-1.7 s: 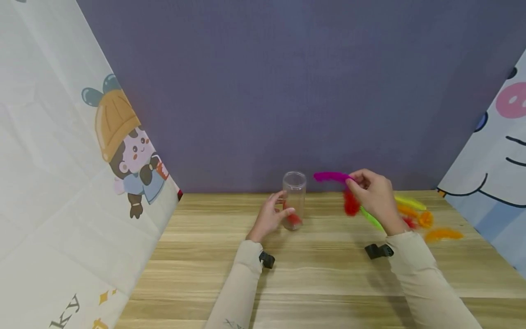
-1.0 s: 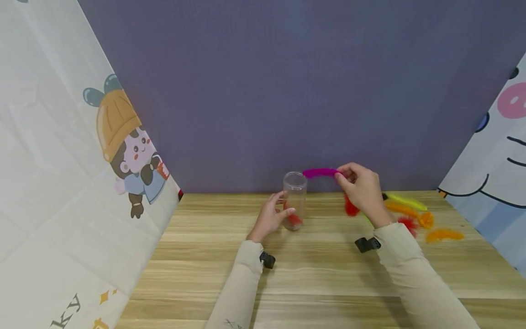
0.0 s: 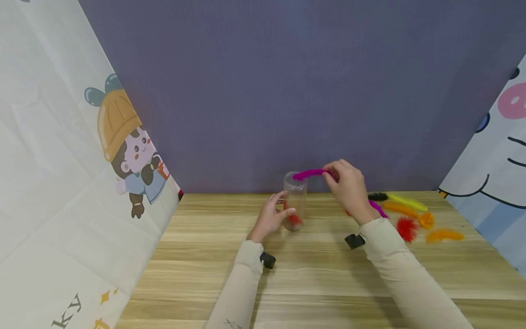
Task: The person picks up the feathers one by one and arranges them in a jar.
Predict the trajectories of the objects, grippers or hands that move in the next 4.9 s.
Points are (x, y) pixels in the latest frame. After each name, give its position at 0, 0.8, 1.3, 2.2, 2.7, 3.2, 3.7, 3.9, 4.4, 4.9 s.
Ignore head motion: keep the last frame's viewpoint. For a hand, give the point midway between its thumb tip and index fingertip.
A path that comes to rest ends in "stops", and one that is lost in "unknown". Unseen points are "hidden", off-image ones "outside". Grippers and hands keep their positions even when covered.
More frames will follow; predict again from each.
long magenta feather: (310, 173) (302, 177) (301, 179) (296, 217) stops
right hand: (327, 172) (318, 174) (315, 175) (319, 178) (338, 192) (359, 203) (380, 207) (394, 208) (416, 220) (415, 239)

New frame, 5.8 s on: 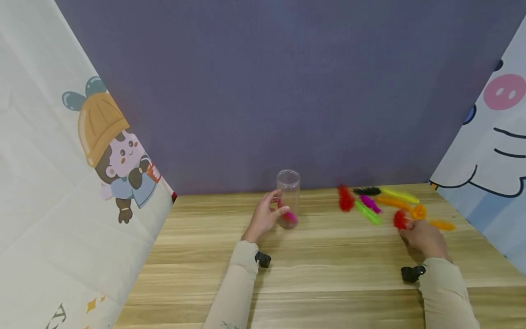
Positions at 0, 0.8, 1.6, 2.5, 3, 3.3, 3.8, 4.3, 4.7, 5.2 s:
fluffy red feather: (401, 220) (402, 205) (389, 199) (377, 193) (369, 192) (365, 190) (360, 185) (350, 178) (343, 173) (334, 168)
right hand: (410, 237) (417, 215) (403, 206) (393, 199) (389, 197) (386, 196) (381, 193) (370, 185) (364, 178) (355, 173)

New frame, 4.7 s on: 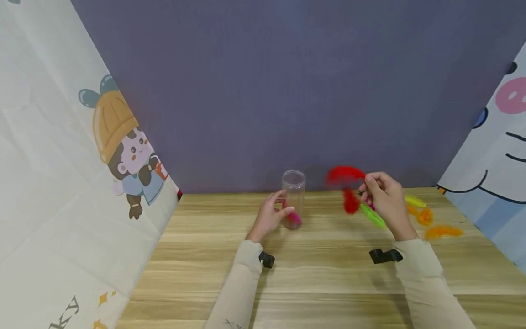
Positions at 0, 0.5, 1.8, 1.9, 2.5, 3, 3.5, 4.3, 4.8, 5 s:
fluffy red feather: (345, 174) (337, 169) (316, 164) (315, 165) (310, 168) (306, 173) (303, 177) (299, 184) (293, 212) (293, 212)
right hand: (368, 180) (360, 174) (337, 168) (335, 168) (329, 171) (324, 174) (319, 176) (311, 176) (315, 180) (319, 183)

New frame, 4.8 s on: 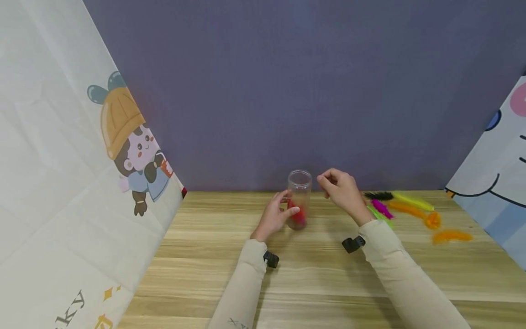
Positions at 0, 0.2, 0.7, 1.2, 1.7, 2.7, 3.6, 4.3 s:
lime green feather: (377, 214) (377, 214) (377, 214) (377, 214) (377, 214) (377, 214) (380, 215) (385, 202)
right hand: (321, 181) (325, 183) (340, 192) (360, 195) (383, 196) (395, 223) (399, 231) (398, 215)

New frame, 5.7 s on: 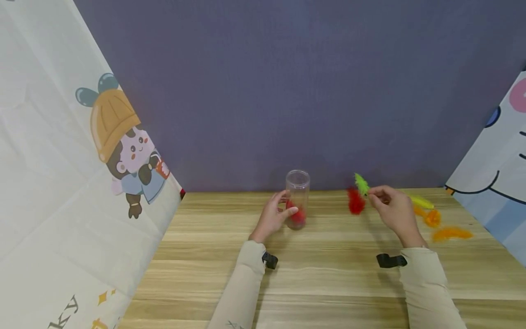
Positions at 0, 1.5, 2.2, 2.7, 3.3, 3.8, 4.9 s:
lime green feather: (362, 185) (340, 183) (333, 182) (324, 181) (312, 182) (305, 177) (303, 180)
right hand: (374, 195) (354, 193) (348, 196) (341, 193) (329, 189) (320, 184) (312, 176)

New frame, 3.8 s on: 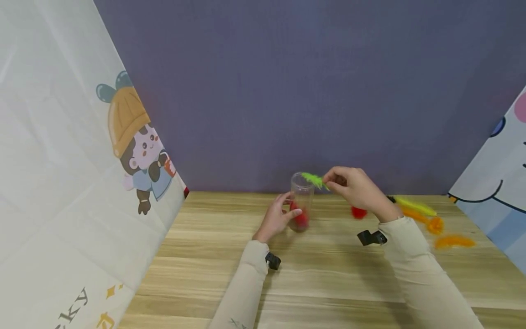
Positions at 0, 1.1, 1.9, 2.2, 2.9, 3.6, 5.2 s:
lime green feather: (313, 179) (310, 182) (299, 205) stops
right hand: (328, 186) (320, 178) (332, 187) (344, 195) (383, 206) (435, 214) unknown

